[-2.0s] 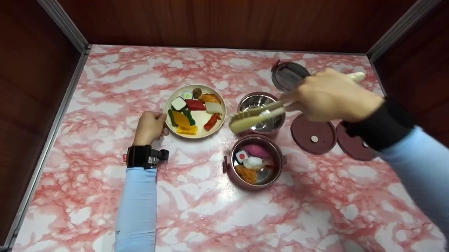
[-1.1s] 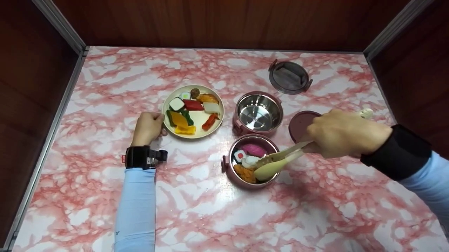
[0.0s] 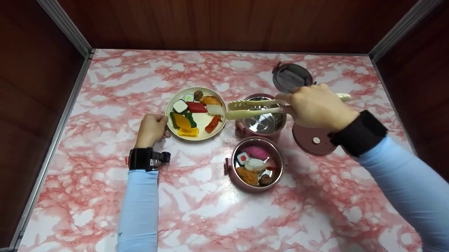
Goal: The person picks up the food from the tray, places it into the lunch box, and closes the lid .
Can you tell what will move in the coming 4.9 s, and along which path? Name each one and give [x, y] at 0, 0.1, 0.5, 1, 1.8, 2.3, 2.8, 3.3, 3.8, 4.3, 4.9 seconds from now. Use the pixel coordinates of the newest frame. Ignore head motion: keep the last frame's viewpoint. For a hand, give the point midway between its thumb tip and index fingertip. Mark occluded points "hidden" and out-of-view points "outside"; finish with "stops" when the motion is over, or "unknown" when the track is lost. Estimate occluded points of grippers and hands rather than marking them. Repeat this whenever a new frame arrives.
cream plastic tongs: [281, 106] [277, 104] [258, 97] [234, 88] [223, 93] [243, 86] [300, 111] [313, 143] [309, 142] [319, 109] [278, 101]
brown meatball: [198, 95] [198, 95] [198, 95] [198, 95] [198, 93] [207, 84] [249, 125] [272, 166] [271, 173] stops
right hand: [284, 106] [281, 105] [265, 97] [240, 90] [233, 90] [250, 91] [305, 117] [325, 144] [320, 143] [315, 113] [283, 99]

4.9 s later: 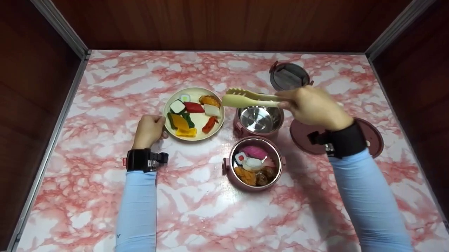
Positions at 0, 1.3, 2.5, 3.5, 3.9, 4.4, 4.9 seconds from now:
cream plastic tongs: [275, 101] [227, 106] [209, 114] [214, 108] [219, 104] [275, 110] [310, 133]
orange pumpkin slice: [180, 122] [180, 122] [181, 120] [185, 117] [184, 116] [219, 126] [253, 151]
right hand: [280, 98] [232, 108] [222, 113] [226, 109] [231, 106] [278, 110] [316, 130]

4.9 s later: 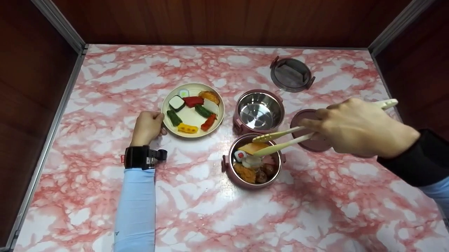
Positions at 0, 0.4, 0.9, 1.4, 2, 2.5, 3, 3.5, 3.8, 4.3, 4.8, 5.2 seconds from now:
cream plastic tongs: [311, 131] [299, 134] [294, 132] [302, 106] [281, 94] [286, 109] [289, 105] [287, 110] [275, 116] [250, 107] stops
right hand: [317, 128] [304, 130] [299, 129] [303, 108] [292, 98] [298, 115] [304, 114] [302, 115] [289, 117] [265, 112] stops

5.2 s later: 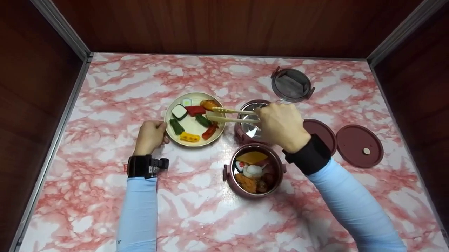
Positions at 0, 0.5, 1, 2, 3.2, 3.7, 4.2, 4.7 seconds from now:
cream plastic tongs: [251, 117] [248, 113] [292, 99] [299, 118] [266, 107] [248, 104] [239, 105] [239, 103]
pale white food slice: [212, 115] [212, 114] [237, 94] [258, 115] stops
right hand: [264, 122] [266, 116] [303, 100] [318, 117] [280, 111] [262, 107] [255, 108] [255, 105]

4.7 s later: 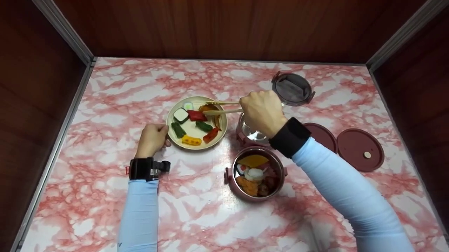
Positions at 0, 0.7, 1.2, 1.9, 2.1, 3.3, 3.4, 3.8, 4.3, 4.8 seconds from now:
cream plastic tongs: [240, 107] [247, 107] [242, 111] [249, 99] [250, 99] [229, 101] [228, 101] [225, 95] [220, 99] [234, 99]
right hand: [256, 108] [258, 111] [256, 110] [261, 101] [261, 101] [246, 95] [245, 93] [240, 87] [235, 92] [247, 98]

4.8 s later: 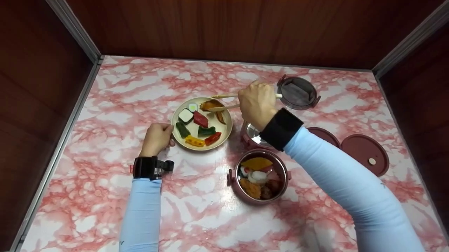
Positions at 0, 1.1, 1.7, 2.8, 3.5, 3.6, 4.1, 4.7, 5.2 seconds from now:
cream plastic tongs: [240, 101] [241, 98] [244, 105] [319, 118] [312, 130] [316, 129] [308, 128] [306, 120] [289, 131]
golden chicken wing: [213, 106] [213, 106] [211, 109] [265, 120] [257, 135] stops
right hand: [254, 100] [256, 96] [257, 104] [330, 119] [318, 133] [320, 131] [313, 132] [315, 123] [302, 131]

